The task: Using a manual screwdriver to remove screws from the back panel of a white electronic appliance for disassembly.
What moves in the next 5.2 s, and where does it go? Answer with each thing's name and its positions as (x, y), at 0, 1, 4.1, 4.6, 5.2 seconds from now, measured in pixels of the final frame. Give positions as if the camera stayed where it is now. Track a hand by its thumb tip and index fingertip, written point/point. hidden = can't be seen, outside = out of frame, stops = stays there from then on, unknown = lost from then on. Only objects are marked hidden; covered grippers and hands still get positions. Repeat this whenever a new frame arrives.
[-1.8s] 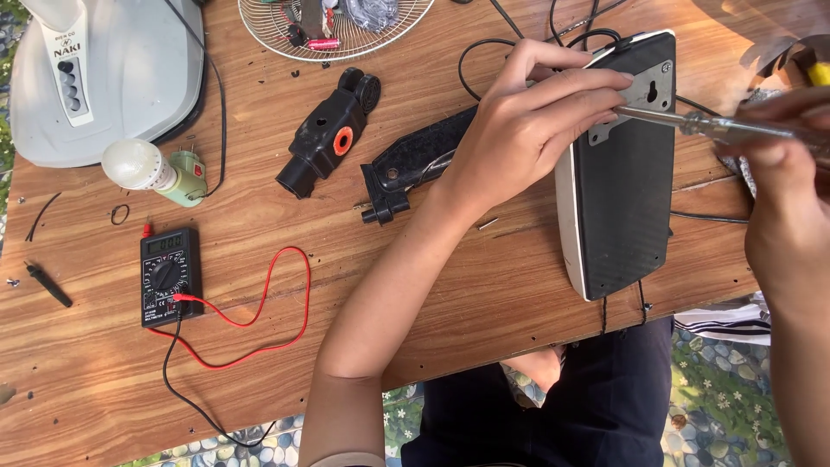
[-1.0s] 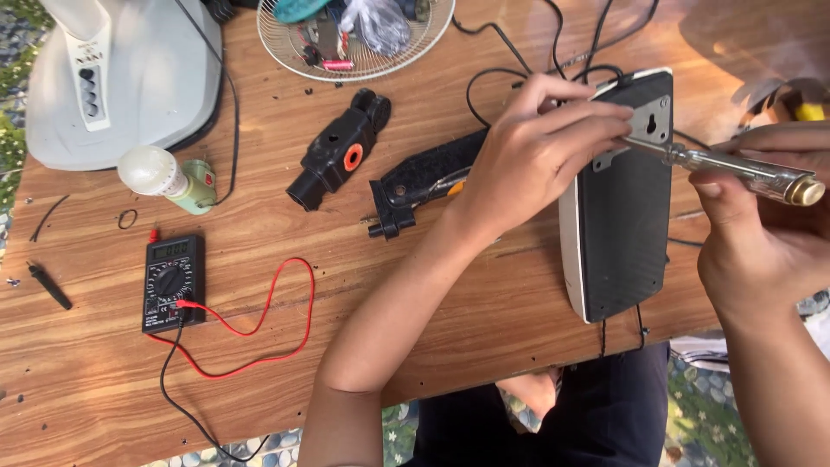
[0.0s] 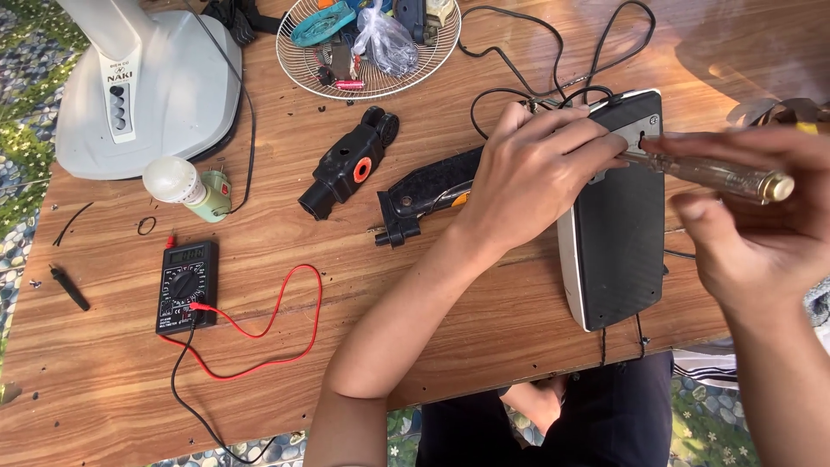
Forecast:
white appliance base with black back panel: (615, 215) (618, 216) (605, 229) (598, 226) (619, 217)
clear-handled screwdriver: (703, 171) (716, 152) hidden hidden (708, 157)
left hand: (610, 152)/(616, 142) (604, 160)/(637, 111) (615, 158)/(623, 137) (603, 155)/(615, 141) (614, 151)/(624, 144)
right hand: (695, 185)/(738, 146) (722, 134)/(716, 133) unknown

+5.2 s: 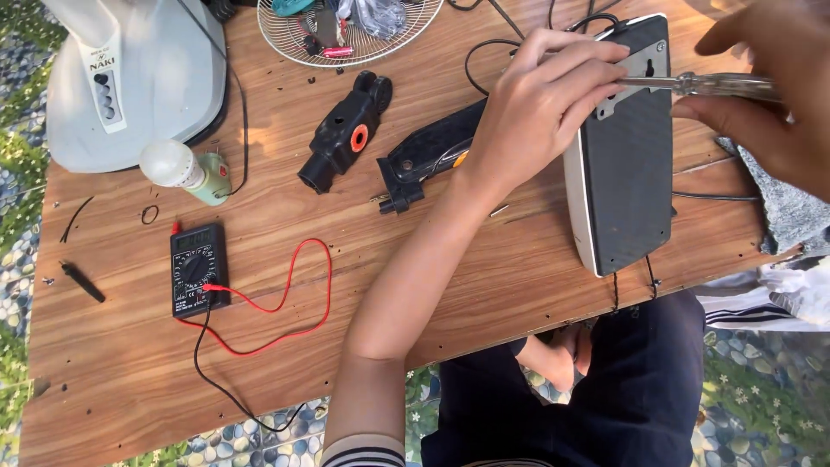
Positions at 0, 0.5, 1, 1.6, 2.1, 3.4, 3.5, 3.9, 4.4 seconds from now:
clear-handled screwdriver: (711, 84) (718, 83) (675, 94) (665, 91) (718, 91) (641, 68) (711, 76) (639, 69) (618, 92)
left hand: (614, 85)/(624, 75) (638, 122)/(637, 69) (620, 95)/(620, 85) (626, 98)/(629, 84) (620, 91)/(624, 77) (615, 96)/(615, 81) (614, 89)/(615, 77) (612, 94)/(611, 84) (616, 103)/(613, 93)
right hand: (688, 110)/(716, 47) (722, 97)/(729, 78) (712, 114)/(703, 102) (687, 110)/(685, 93) (675, 102)/(690, 75) (807, 10)/(774, 73) (805, 14)/(779, 40) outside/(759, 66) (723, 64)/(743, 102)

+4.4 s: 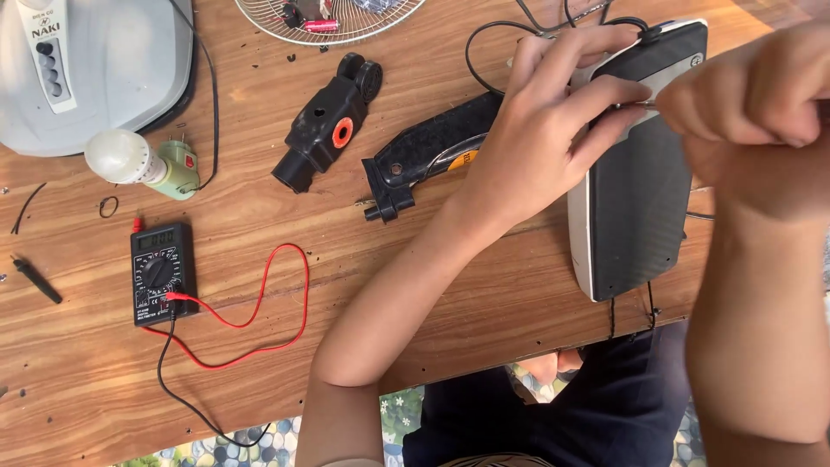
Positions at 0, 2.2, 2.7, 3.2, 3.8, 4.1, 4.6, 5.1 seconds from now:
white appliance base with black back panel: (633, 169) (637, 185) (640, 190) (645, 186) (643, 188) (646, 189) (647, 190) (655, 183)
clear-handled screwdriver: (648, 106) hidden (760, 120) (752, 136) (738, 132) (703, 127) (693, 124) (670, 109)
small silver screw: hidden (620, 113) (629, 119) (628, 117) (627, 120) (631, 120) (631, 120) (636, 108)
left hand: (640, 113)/(639, 101) (650, 128)/(638, 114) (654, 132)/(642, 113) (646, 127)/(642, 109) (645, 129)/(641, 112) (649, 129)/(646, 111) (651, 130)/(645, 112) (654, 122)/(652, 101)

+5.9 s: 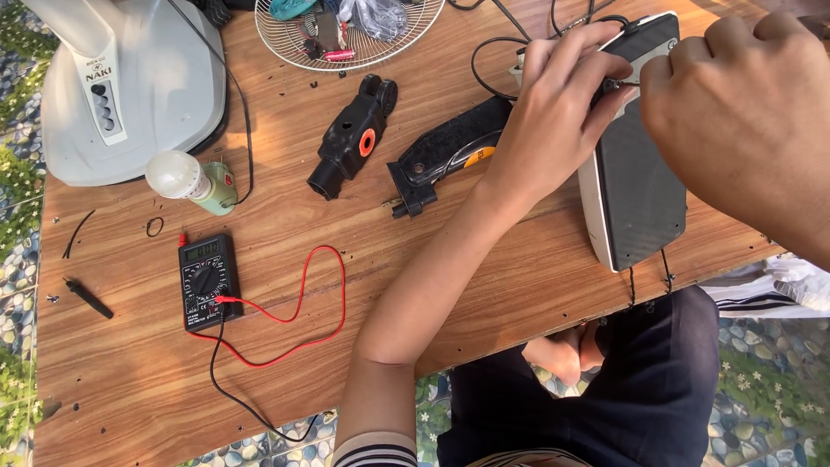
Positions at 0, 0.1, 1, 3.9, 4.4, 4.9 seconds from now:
white appliance base with black back panel: (633, 150) (634, 149) (647, 150) (651, 180) (647, 174) (642, 185)
clear-handled screwdriver: (630, 84) (630, 86) (658, 89) hidden hidden hidden
small silver screw: (613, 84) (613, 85) hidden hidden (632, 95) hidden
left hand: (629, 91)/(626, 74) (622, 98)/(626, 73) (636, 97)/(632, 88) (640, 98)/(641, 89) (642, 105)/(644, 89) (620, 100)/(629, 84)
right hand: (693, 60)/(705, 81) (683, 71)/(679, 73) (690, 82)/(687, 89) unknown

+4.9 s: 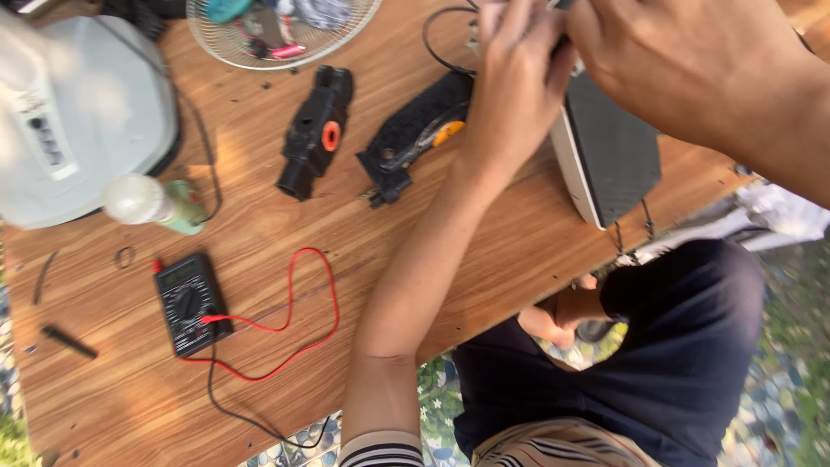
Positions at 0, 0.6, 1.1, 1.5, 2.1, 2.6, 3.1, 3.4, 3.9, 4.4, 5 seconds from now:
white appliance base with black back panel: (607, 130) (607, 104) (616, 91) (616, 90) (603, 89) (599, 89) (594, 91) (599, 90) (614, 94) (604, 97) (609, 100)
clear-handled screwdriver: hidden (612, 16) (710, 58) (675, 51) hidden hidden hidden hidden hidden hidden hidden
left hand: (573, 45)/(579, 26) (593, 41)/(594, 18) (570, 31)/(588, 26) (568, 8)/(573, 7) (520, 22)/(517, 42) outside (532, 23)/(529, 33) (523, 27)/(522, 54) (582, 15)/(572, 3) (561, 3)/(531, 28) (596, 24)/(561, 29)
right hand: outside/(626, 10) (636, 13)/(646, 17) (665, 37)/(695, 1) (625, 74)/(649, 38) (593, 103)/outside (542, 122)/(607, 10) (541, 117)/(606, 12) (538, 118)/(602, 10) (546, 128)/(606, 23) (543, 132)/(605, 26) (540, 132)/(603, 26)

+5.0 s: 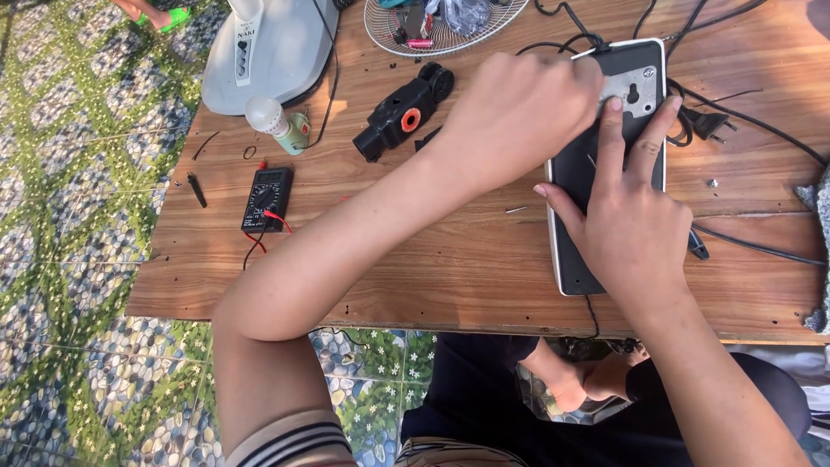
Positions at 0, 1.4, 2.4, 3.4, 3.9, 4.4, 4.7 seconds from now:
white appliance base with black back panel: (603, 169) (607, 164) (594, 154) (596, 145) (589, 146) stops
clear-handled screwdriver: hidden hidden (787, 72) outside (746, 105) (701, 61) (697, 63)
left hand: (598, 92)/(561, 87) (583, 124)/(606, 64) (614, 90)/(594, 5) (608, 85)/(603, 16) (605, 86)/(600, 21) (604, 88)/(599, 20) (608, 88)/(607, 17)
right hand: (540, 176)/(628, 98) (828, 152)/(750, 166) (782, 84)/(783, 47) outside (765, 103)/(813, 100) (732, 41)/(762, 8) (766, 92)/(721, 89)

